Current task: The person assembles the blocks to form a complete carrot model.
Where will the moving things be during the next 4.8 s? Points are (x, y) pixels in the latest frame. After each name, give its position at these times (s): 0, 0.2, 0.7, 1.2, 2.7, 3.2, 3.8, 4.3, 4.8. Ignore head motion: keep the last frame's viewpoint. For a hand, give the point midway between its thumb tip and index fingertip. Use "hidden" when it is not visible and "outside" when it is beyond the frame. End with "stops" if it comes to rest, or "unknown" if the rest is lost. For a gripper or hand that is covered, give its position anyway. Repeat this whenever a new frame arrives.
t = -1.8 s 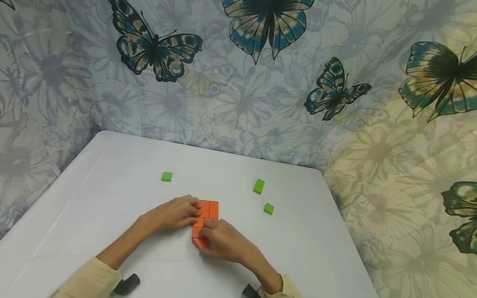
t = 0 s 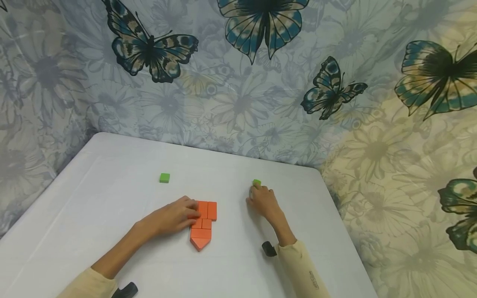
long green rectangular block: (256, 184) (249, 186) (248, 189) (231, 184) (203, 197) stops
small green square block: (267, 208) (267, 208) (267, 208) (267, 208) (267, 208) (267, 208) (266, 208) (268, 210) (252, 197)
right hand: (256, 196) (254, 197) (257, 192) (240, 187) (214, 195) (217, 195) (269, 210) (274, 213) (258, 200)

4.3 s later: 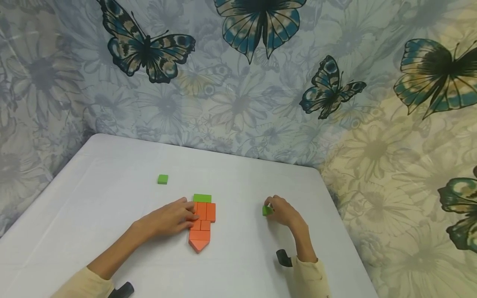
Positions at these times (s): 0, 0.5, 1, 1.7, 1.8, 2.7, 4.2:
small green square block: (267, 210) (251, 198) (228, 195) (214, 194) stops
small green square block: (162, 179) (162, 179) (162, 179) (162, 179) (162, 179) (162, 179) (176, 184)
left hand: (200, 224) (200, 224) (201, 223) (200, 224) (200, 224) (200, 224) (182, 186)
right hand: (273, 213) (257, 201) (235, 197) (221, 194) (220, 195) (222, 202) (223, 208)

